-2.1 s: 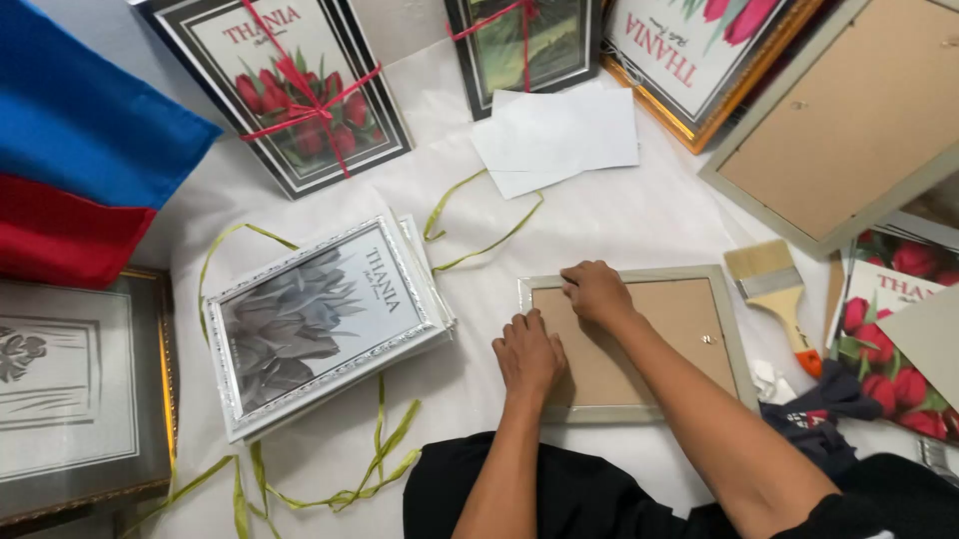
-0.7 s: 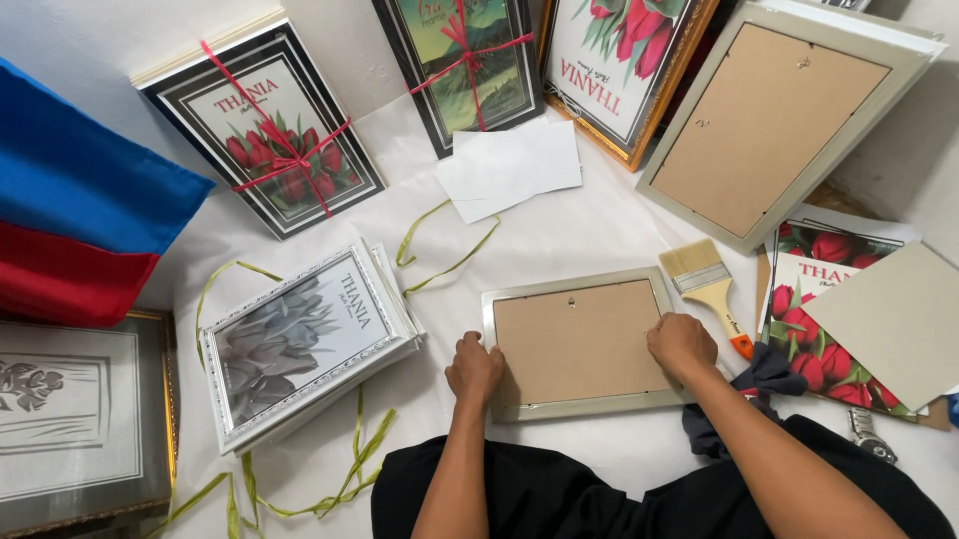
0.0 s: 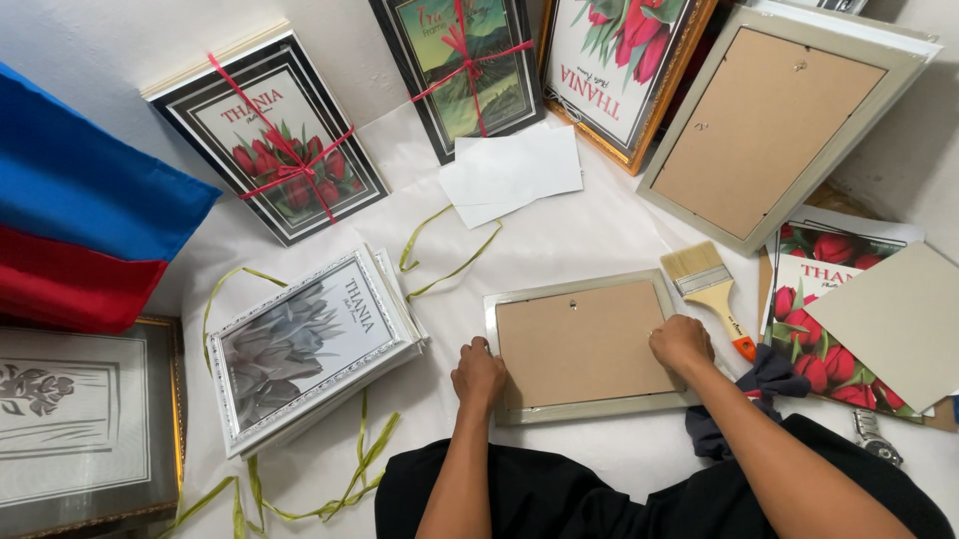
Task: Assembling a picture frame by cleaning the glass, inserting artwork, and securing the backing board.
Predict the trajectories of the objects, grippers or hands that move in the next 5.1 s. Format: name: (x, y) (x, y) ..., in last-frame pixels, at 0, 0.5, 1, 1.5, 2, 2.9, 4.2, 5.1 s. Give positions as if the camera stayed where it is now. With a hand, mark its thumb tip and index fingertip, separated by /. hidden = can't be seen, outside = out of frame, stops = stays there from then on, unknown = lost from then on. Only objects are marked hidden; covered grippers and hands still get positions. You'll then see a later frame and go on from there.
brown backing board: (583, 343) (586, 342) (592, 330) (601, 304) (553, 225) (568, 227) stops
left hand: (496, 359)/(485, 345) (497, 361)/(486, 348) (498, 347)/(480, 338) (513, 345)/(520, 334) (491, 277)/(494, 269) (521, 299)/(490, 280) (507, 363)/(482, 345) (523, 363)/(502, 336)
right hand: (661, 336)/(668, 341) (658, 326)/(668, 325) (663, 297)/(659, 301) (690, 281)/(689, 285) (699, 250)/(696, 258) (666, 257)/(668, 262) (648, 342)/(666, 318) (638, 339)/(651, 318)

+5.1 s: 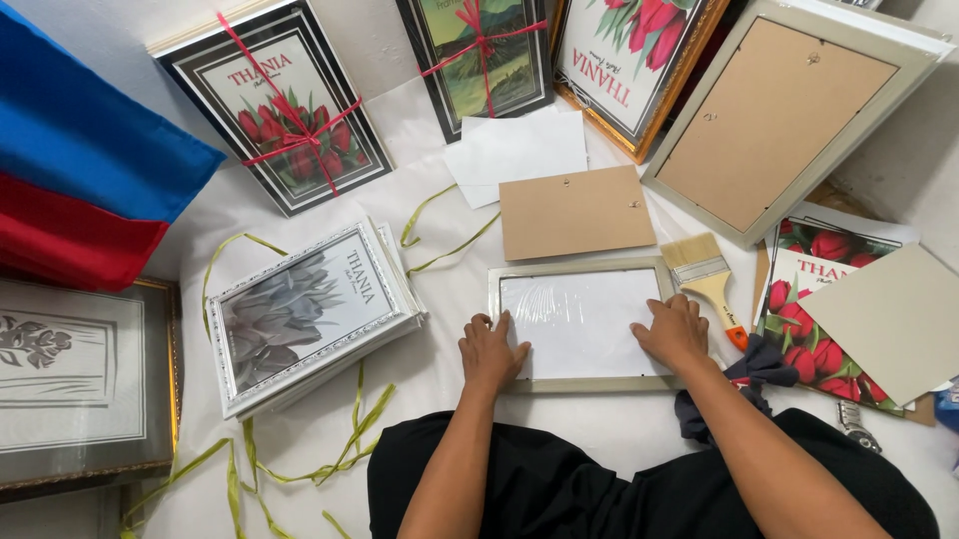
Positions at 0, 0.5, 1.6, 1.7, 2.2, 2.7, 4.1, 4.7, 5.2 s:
white paper insert: (583, 323) (583, 323) (583, 323) (583, 323) (583, 323) (583, 323) (570, 322) (537, 300) (518, 300)
clear plastic wrap: (569, 310) (575, 315) (576, 266) (578, 253) stops
left hand: (525, 343)/(505, 317) (541, 360)/(518, 353) (543, 237)/(506, 217) (550, 238)/(498, 200) (519, 386)/(480, 362) (528, 372)/(489, 355) (528, 352)/(497, 342) (529, 336)/(537, 347) (523, 339)/(530, 348)
right hand: (639, 326)/(652, 307) (628, 355)/(637, 357) (614, 281)/(624, 230) (622, 279)/(632, 226) (655, 328)/(675, 312) (660, 340)/(679, 319) (640, 339)/(644, 332) (606, 334)/(603, 313) (585, 351)/(596, 314)

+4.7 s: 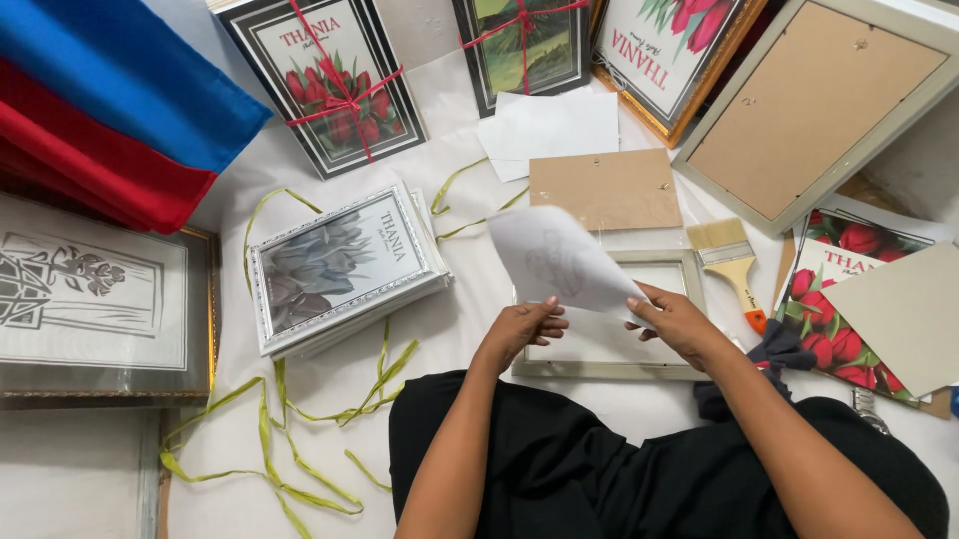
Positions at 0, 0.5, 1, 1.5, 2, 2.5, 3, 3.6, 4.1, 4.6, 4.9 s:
white paper insert: (566, 262) (547, 262) (592, 287) (521, 195) (442, 140) (423, 161) stops
tulip print with grey-beige back: (836, 302) (836, 302) (836, 302) (836, 302) (836, 302) (836, 302) (836, 302) (836, 302) (867, 286) (870, 281) (877, 274)
left hand: (555, 298)/(560, 311) (548, 302)/(553, 312) (551, 307)/(553, 321) (498, 239)/(505, 253) (439, 177)/(440, 186) (413, 178)/(407, 191) (503, 181)/(492, 171) (568, 312)/(548, 288) (613, 377)/(617, 357) (635, 437)/(632, 417) (637, 435)/(632, 408)
right hand: (631, 301)/(628, 282) (609, 316)/(620, 284) (664, 278)/(672, 277) (643, 284)/(646, 282) (619, 299)/(626, 287) (622, 298)/(625, 286) (727, 240)/(726, 241) (831, 373)/(840, 325) (855, 349)/(850, 335) (841, 373)/(851, 377) (836, 387)/(852, 339)

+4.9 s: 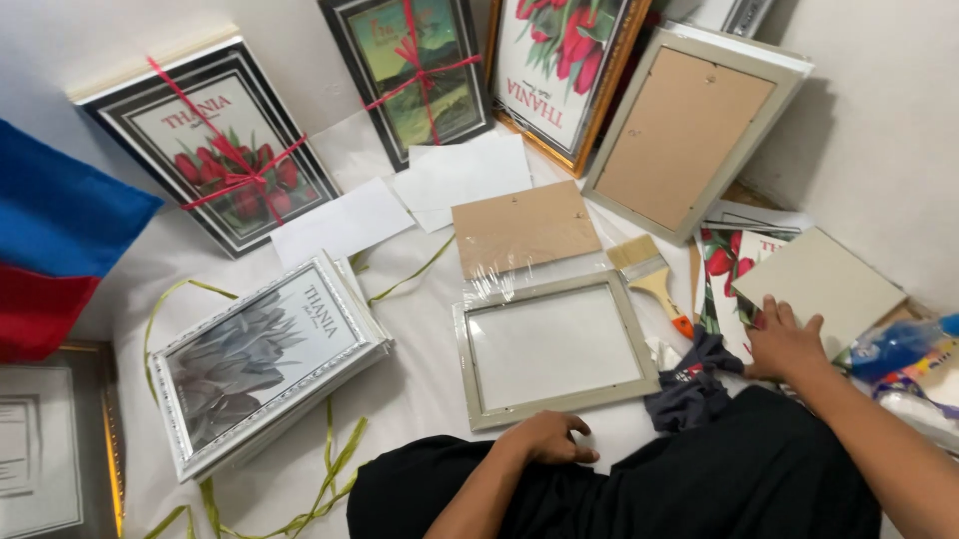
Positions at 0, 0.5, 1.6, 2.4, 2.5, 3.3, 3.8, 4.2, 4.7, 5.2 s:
tulip print with grey-beige back: (755, 269) (764, 269) (654, 305) (583, 289) (571, 284) (556, 355) (560, 348) (557, 344) stops
left hand: (593, 460)/(584, 433) (600, 459)/(588, 434) (543, 350)/(541, 331) (502, 325)/(504, 322) (501, 324)/(499, 327) (478, 382)/(473, 377) (480, 377)/(472, 372) (485, 382)/(458, 372) (492, 380)/(459, 373) (492, 380)/(456, 368)
right hand: (749, 373)/(750, 328) (743, 366)/(749, 338) (732, 241)/(719, 233) (657, 269)/(657, 246) (632, 296)/(640, 275) (614, 349)/(627, 322) (606, 357)/(619, 324) (620, 355)/(641, 328) (614, 355)/(638, 330) (638, 314)/(669, 296)

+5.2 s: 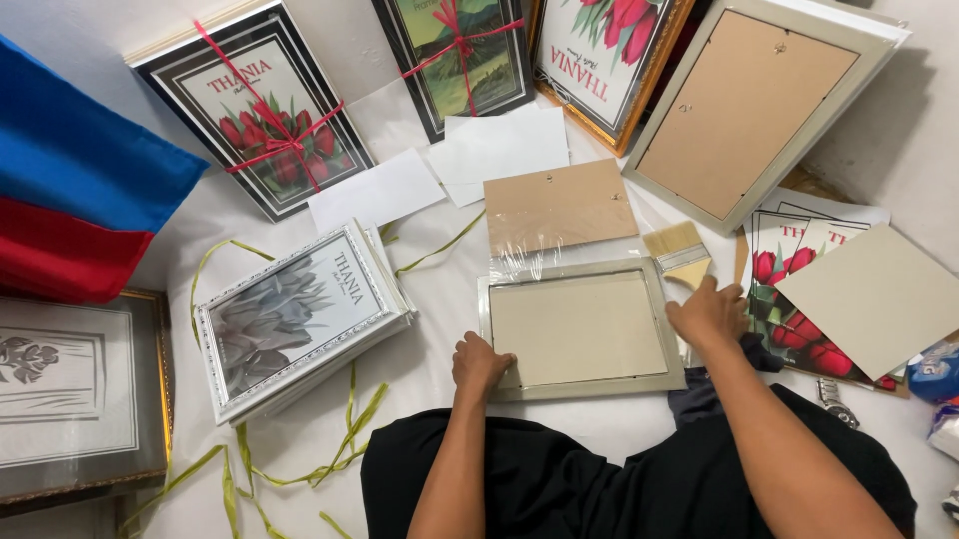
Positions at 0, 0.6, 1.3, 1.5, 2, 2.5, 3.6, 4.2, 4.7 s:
paintbrush with orange-tipped handle: (686, 265) (685, 264) (585, 324) (549, 361) (607, 316) (650, 290) (570, 352) (644, 307) (571, 347)
right hand: (672, 301)/(708, 285) (715, 314)/(728, 309) (622, 296)/(619, 294) (558, 357)/(554, 351) (618, 312)/(618, 304) (664, 287)/(655, 279) (577, 349)/(574, 341) (649, 305)/(647, 300) (582, 341)/(576, 331)

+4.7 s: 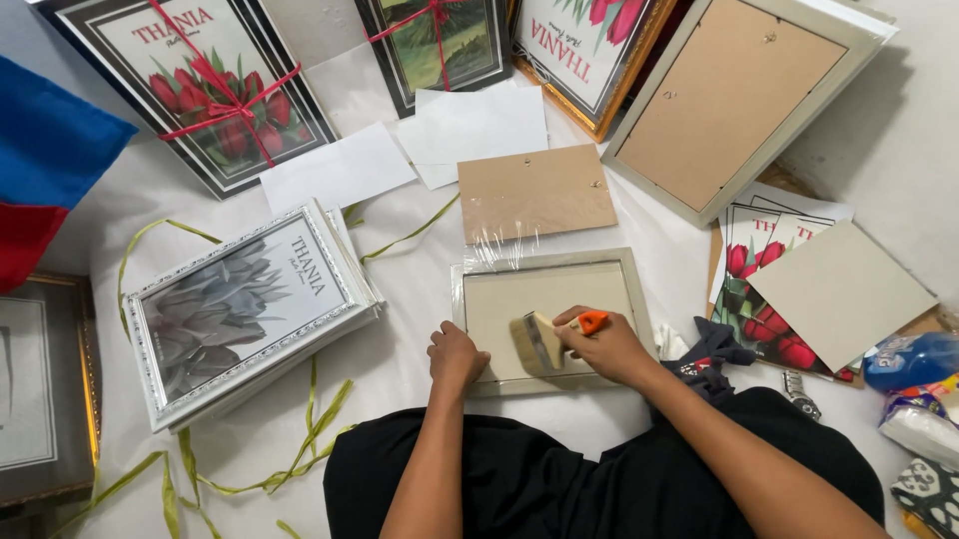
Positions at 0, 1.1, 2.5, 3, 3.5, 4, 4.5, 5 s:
paintbrush with orange-tipped handle: (550, 340) (676, 248) (690, 286) stops
left hand: (483, 354)/(453, 337) (486, 353)/(453, 336) (484, 355)/(451, 336) (485, 355)/(450, 336) (490, 344)/(451, 329) (490, 263)/(462, 253) (485, 254)/(455, 251) (488, 253)/(484, 250)
right hand: (562, 335)/(555, 323) (665, 272)/(657, 260) (616, 339)/(608, 317) (607, 330)/(604, 304) (606, 337)/(605, 313) stops

